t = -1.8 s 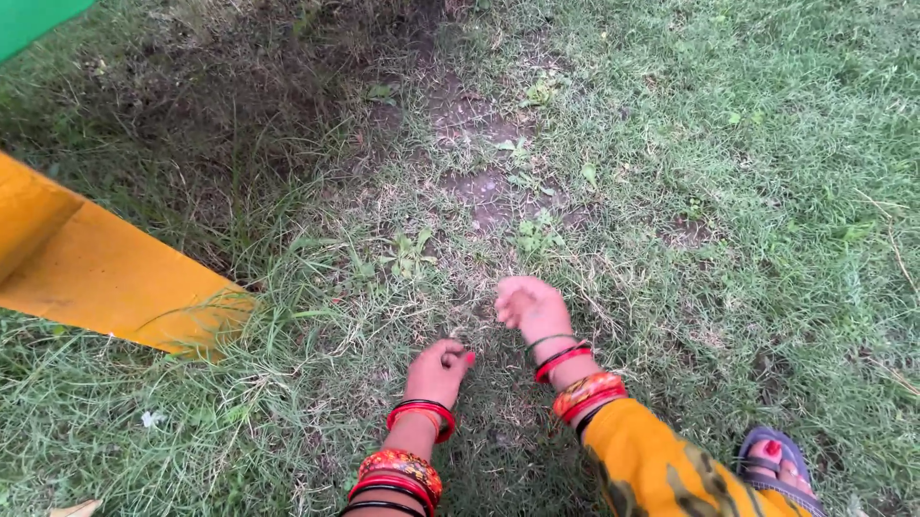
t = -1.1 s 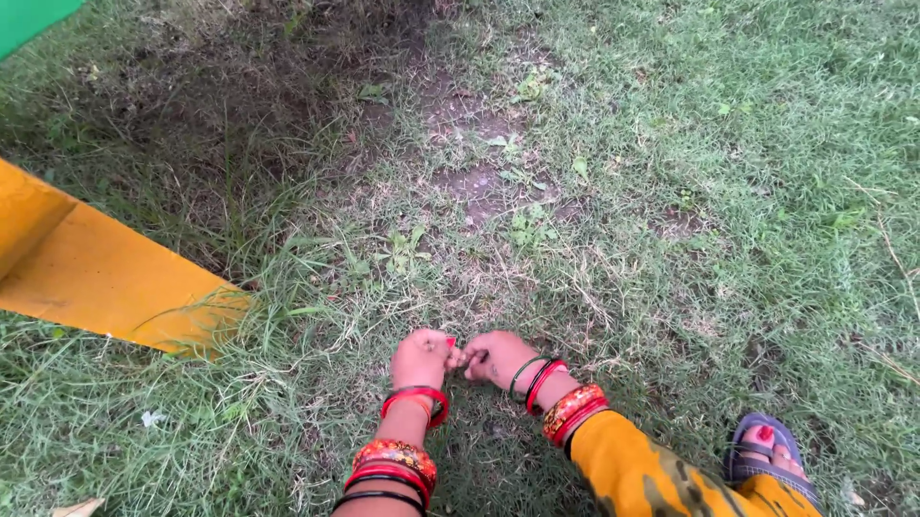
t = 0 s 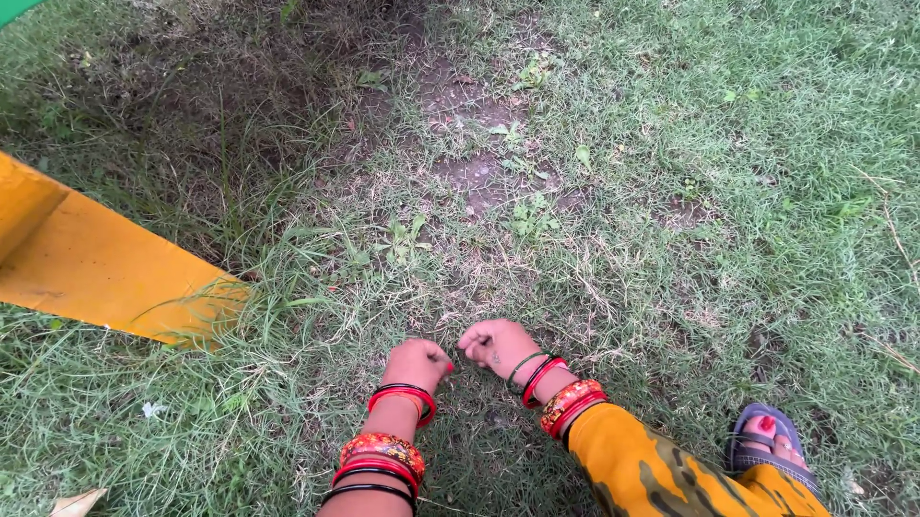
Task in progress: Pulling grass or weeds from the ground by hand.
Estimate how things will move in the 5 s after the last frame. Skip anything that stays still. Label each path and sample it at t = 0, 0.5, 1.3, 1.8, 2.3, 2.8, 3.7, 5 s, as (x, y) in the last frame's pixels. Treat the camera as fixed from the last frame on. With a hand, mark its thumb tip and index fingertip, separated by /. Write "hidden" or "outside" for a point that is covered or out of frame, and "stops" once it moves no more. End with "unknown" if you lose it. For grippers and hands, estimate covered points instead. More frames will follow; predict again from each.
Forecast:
left hand: (448, 368)/(449, 367) (448, 343)/(445, 343) (425, 366)/(429, 358) (430, 365)/(433, 367) (434, 362)/(434, 361) (434, 381)/(442, 365) (455, 368)/(460, 356) (460, 325)/(456, 325)
right hand: (468, 350)/(463, 349) (453, 357)/(451, 361) (484, 317)/(477, 324) (469, 361)/(461, 325) (445, 367)/(444, 363) (458, 357)/(456, 363) (505, 335)/(486, 321) (482, 326)/(475, 305)

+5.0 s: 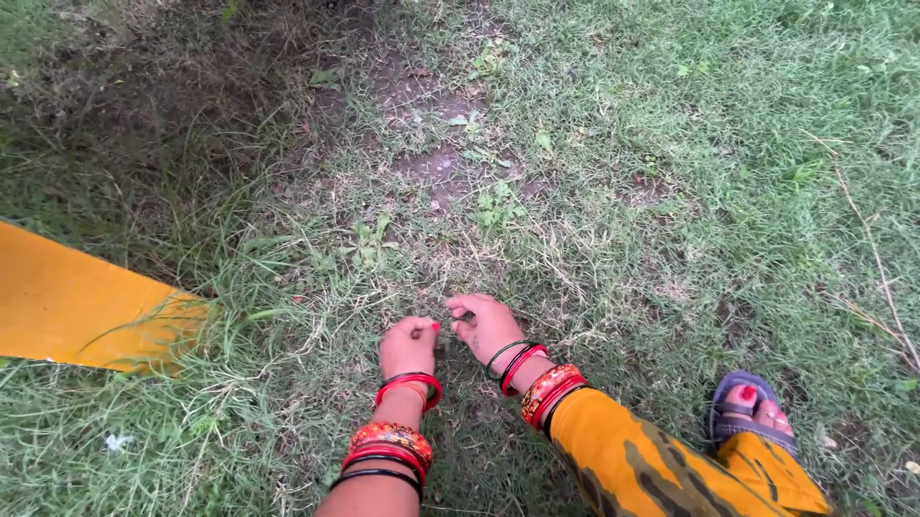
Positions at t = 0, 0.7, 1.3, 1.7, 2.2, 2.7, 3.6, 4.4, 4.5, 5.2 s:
loose clump of grass strands: hidden hidden (559, 307) (530, 305) (537, 308) (529, 296) (472, 254) (477, 266) (477, 266) (469, 273)
left hand: (434, 326)/(431, 326) (444, 333)/(439, 303) (474, 343)/(458, 313) (493, 346)/(477, 312) (522, 359)/(525, 330) (532, 348)/(535, 313) (461, 312)/(466, 264) (470, 298)/(457, 249) (471, 298)/(460, 245) (480, 322)/(489, 317)
right hand: (456, 325)/(447, 304) (474, 321)/(459, 309) (567, 312)/(585, 284) (561, 331)/(562, 294) (567, 335)/(562, 296) (559, 331)/(543, 294) (489, 303)/(474, 259) (607, 289)/(596, 262) (607, 293)/(596, 266) (539, 308)/(538, 294)

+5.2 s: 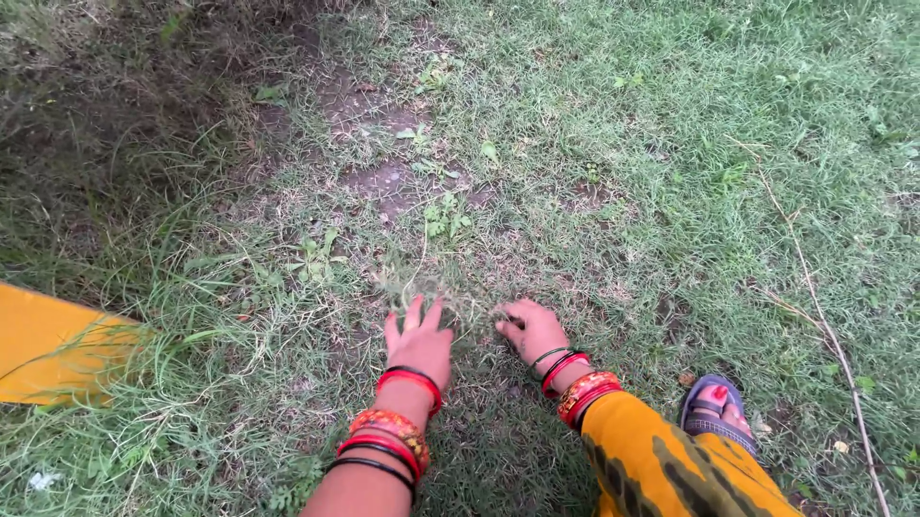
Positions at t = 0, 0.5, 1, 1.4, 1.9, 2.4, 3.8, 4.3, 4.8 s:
loose clump of grass strands: (428, 294) (424, 297) (427, 302) (394, 299) (397, 288) (408, 299) (390, 300) (383, 312) (396, 312)
left hand: (441, 347)/(450, 340) (429, 361)/(442, 348) (431, 367)/(448, 337) (404, 359)/(414, 333) (431, 341)/(430, 300) (449, 386)/(460, 341) (427, 343)/(416, 306) (413, 379)/(424, 358) (418, 399)/(419, 368)
right hand: (502, 327)/(500, 312) (489, 315)/(482, 288) (486, 291)/(477, 283) (492, 301)/(484, 297) (503, 322)/(496, 314) (494, 326)/(488, 328) (498, 314)/(482, 305) (477, 372)/(474, 358) (474, 373)/(464, 347)

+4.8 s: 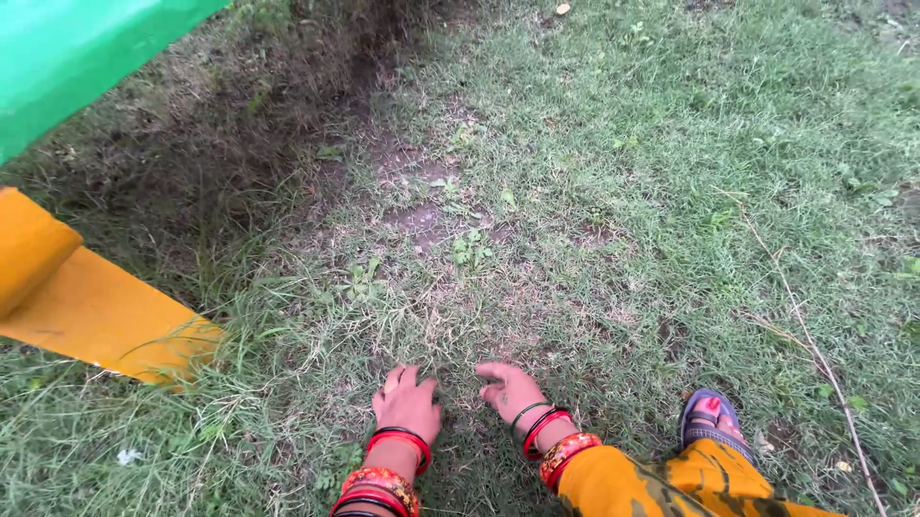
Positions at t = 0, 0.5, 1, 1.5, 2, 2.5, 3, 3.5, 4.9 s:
loose clump of grass strands: (417, 333) (419, 336) (403, 326) (373, 326) (362, 321) stops
left hand: (434, 411)/(435, 384) (441, 409)/(455, 371) (416, 385)/(421, 359) (404, 389)/(398, 359) (424, 384)/(425, 345) (434, 384)/(437, 346) (436, 387)/(435, 350) (447, 333)/(430, 309) (461, 363)/(455, 355)
right hand: (485, 395)/(476, 372) (491, 396)/(485, 375) (472, 359)/(467, 335) (450, 392)/(443, 366) (488, 334)/(484, 315) (474, 322)/(478, 311) (475, 347)/(468, 349) (466, 355)/(460, 350) (496, 371)/(490, 351)

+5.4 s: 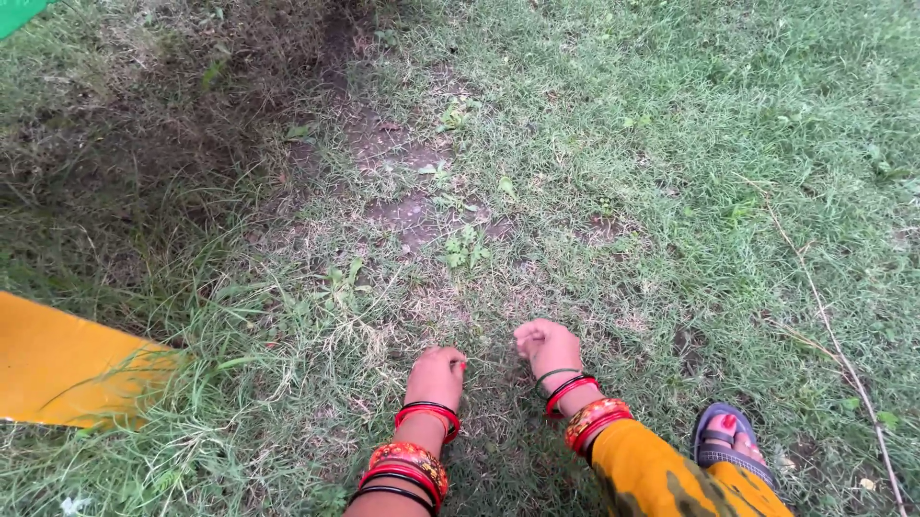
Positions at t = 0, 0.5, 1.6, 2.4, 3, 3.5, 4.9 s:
left hand: (459, 364)/(461, 361) (443, 348)/(447, 341) (460, 382)/(457, 387) (468, 384)/(466, 383) (471, 431)/(465, 405) (460, 400)/(458, 397) (462, 396)/(462, 384)
right hand: (530, 342)/(517, 337) (487, 379)/(476, 359) (504, 399)/(490, 388) (488, 351)/(481, 360) (501, 405)/(494, 379) (507, 383)/(501, 381) (489, 365)/(481, 347)

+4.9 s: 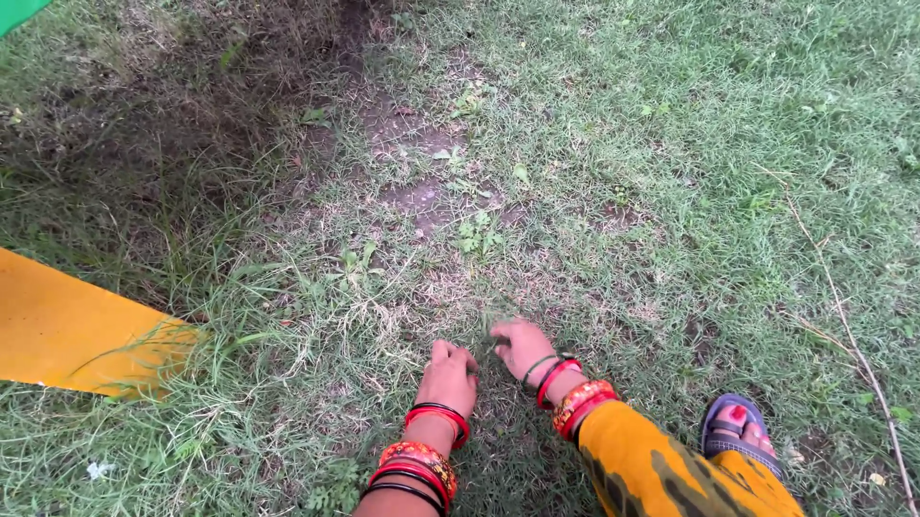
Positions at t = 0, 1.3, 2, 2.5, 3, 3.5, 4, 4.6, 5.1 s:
left hand: (471, 379)/(472, 367) (467, 358)/(466, 341) (434, 344)/(443, 341) (452, 363)/(459, 356) (487, 381)/(491, 362) (491, 372)/(496, 352) (480, 352)/(483, 330) (441, 339)/(443, 342) (432, 343)/(439, 342)
right hand: (499, 350)/(491, 331) (498, 355)/(493, 333) (489, 403)/(479, 390) (518, 333)/(509, 316) (524, 369)/(519, 349) (521, 354)/(517, 350) (514, 346)/(506, 335) (496, 339)/(485, 323) (478, 346)/(464, 335)

